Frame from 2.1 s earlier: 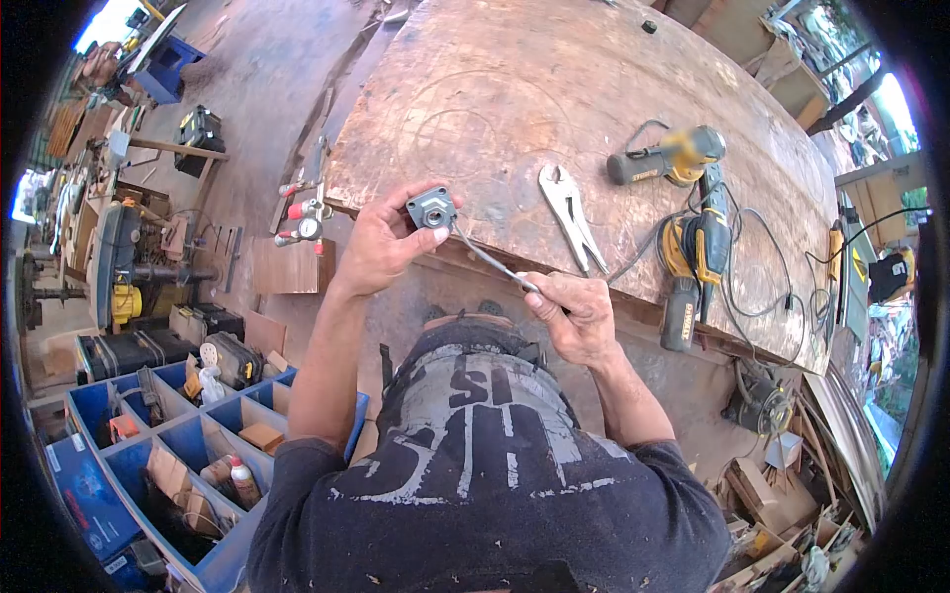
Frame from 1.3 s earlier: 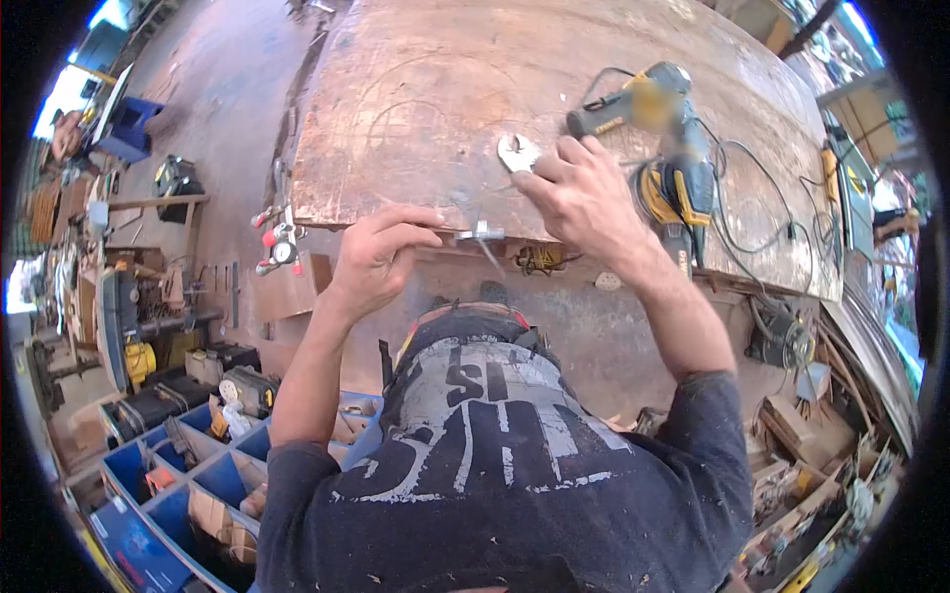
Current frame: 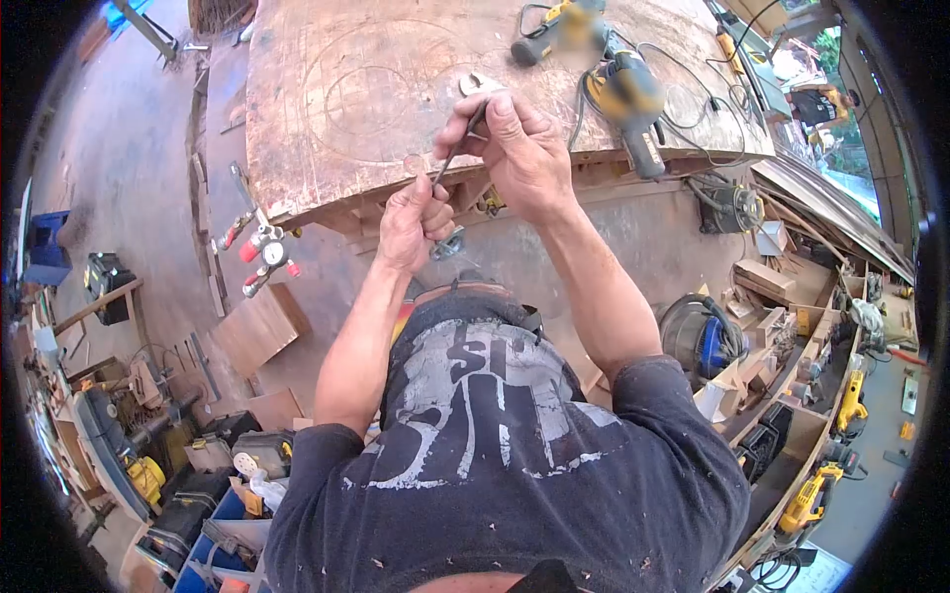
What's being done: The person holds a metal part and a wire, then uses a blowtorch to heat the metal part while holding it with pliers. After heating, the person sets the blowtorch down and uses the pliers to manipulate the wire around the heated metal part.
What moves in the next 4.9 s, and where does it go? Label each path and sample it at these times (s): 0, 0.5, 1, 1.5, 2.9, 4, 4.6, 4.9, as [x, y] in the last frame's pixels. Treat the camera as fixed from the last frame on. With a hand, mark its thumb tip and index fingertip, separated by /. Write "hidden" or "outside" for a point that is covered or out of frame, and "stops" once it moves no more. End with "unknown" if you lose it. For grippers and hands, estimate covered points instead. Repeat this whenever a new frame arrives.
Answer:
small square metal part: [447, 245] [481, 272] [504, 290] [502, 256] [484, 242] stops
bent metal wire: [450, 157] [497, 212] [495, 277] [492, 191] [478, 203] stops
left hand: [413, 178]/[440, 198] [472, 211]/[471, 226] [509, 245]/[512, 261] [494, 224]/[497, 239] [456, 216]/[468, 223] [489, 316]/[479, 291] [497, 361]/[497, 328] [497, 364]/[501, 333]
right hand: [499, 103]/[456, 109] [584, 148]/[554, 187] [554, 193]/[535, 216] [504, 209]/[494, 212] [528, 205]/[515, 205] [684, 443]/[700, 443] outside unknown

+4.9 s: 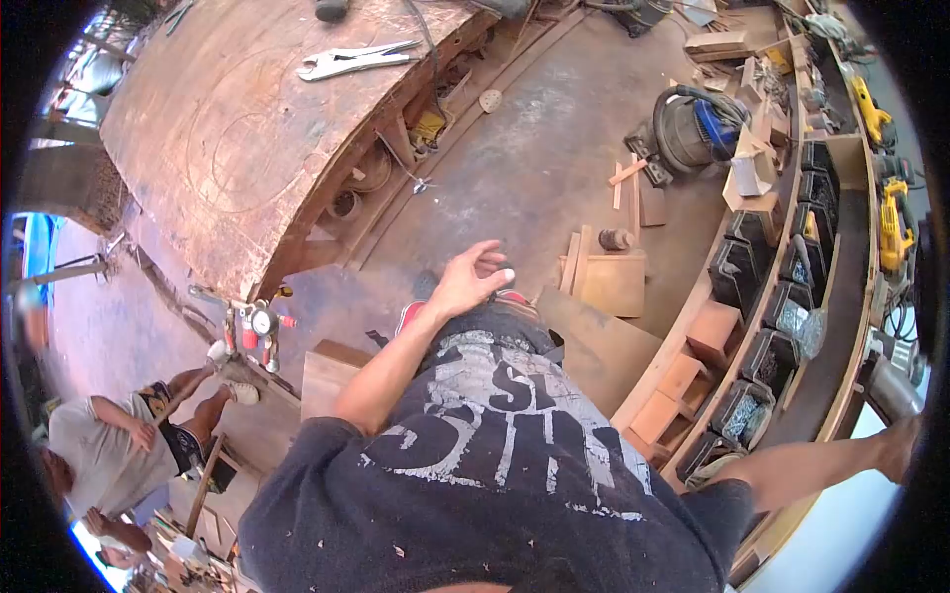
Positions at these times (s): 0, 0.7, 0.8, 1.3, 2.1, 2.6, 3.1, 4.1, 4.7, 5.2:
gas canister blowtorch with orange knob: [891, 391] [538, 278] [537, 280] [520, 277] [580, 219] [617, 204] [610, 210] [478, 226] stops
left hand: [510, 276]/[497, 244] [566, 282]/[547, 261] [568, 286]/[546, 265] [550, 293]/[519, 267] [600, 238]/[574, 210] [648, 221]/[621, 190] [619, 229]/[601, 196] [498, 256]/[467, 218] [497, 252]/[473, 226] [492, 253]/[465, 220]

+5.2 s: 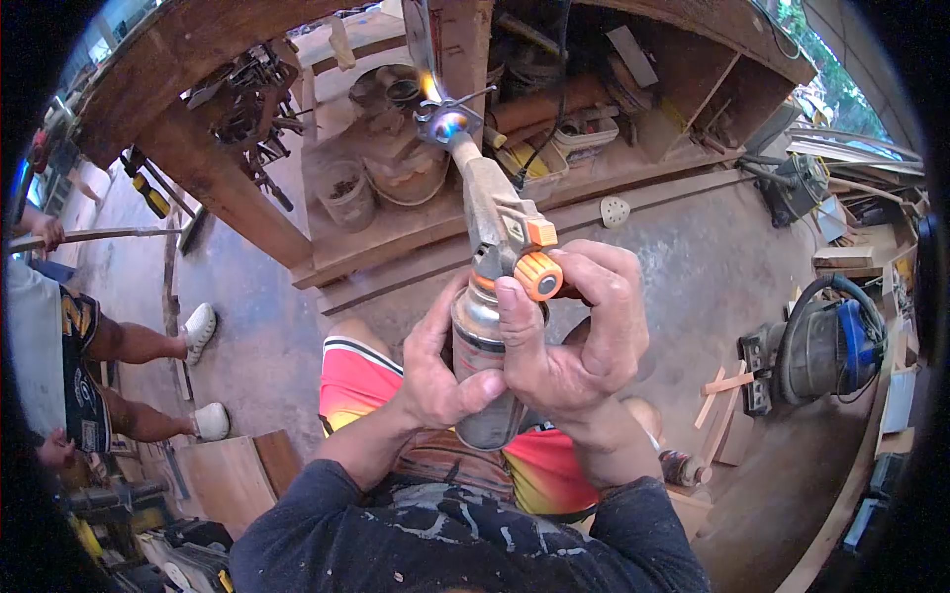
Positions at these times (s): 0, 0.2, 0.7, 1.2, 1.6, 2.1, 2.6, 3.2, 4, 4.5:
gas canister blowtorch with orange knob: [493, 292] [488, 292] [490, 299] [499, 316] [491, 321] [491, 328] [484, 331] [486, 331] [494, 328] [500, 321]
left hand: [502, 384]/[481, 268] [497, 382]/[476, 262] [496, 391]/[477, 265] [497, 384]/[474, 282] [476, 424]/[474, 286] [486, 435]/[478, 294] [483, 431]/[479, 305] [475, 435]/[476, 306] [486, 443]/[486, 304] [489, 441]/[487, 298]
right hand: [503, 282]/[551, 262] [500, 280]/[546, 254] [487, 314]/[557, 238] [458, 373]/[517, 290] [450, 367]/[506, 292] [447, 365]/[508, 299] [439, 369]/[499, 306] unknown

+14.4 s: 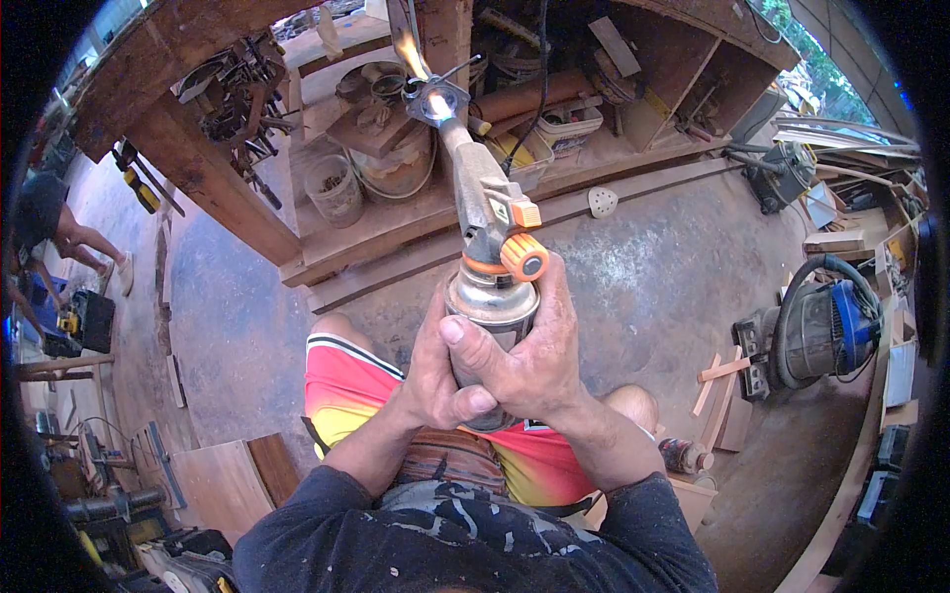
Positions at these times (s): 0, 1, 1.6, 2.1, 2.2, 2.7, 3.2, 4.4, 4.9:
gas canister blowtorch with orange knob: [493, 271] [495, 272] [529, 260] [556, 250] [559, 246] [560, 251] [557, 258] [549, 267] [541, 267]
right hand: [442, 331]/[507, 248] [451, 327]/[497, 255] [503, 318]/[528, 241] [555, 297]/[545, 224] [562, 291]/[545, 221] [556, 300]/[549, 225] [544, 311]/[551, 230] [528, 320]/[544, 239] [516, 320]/[537, 244]

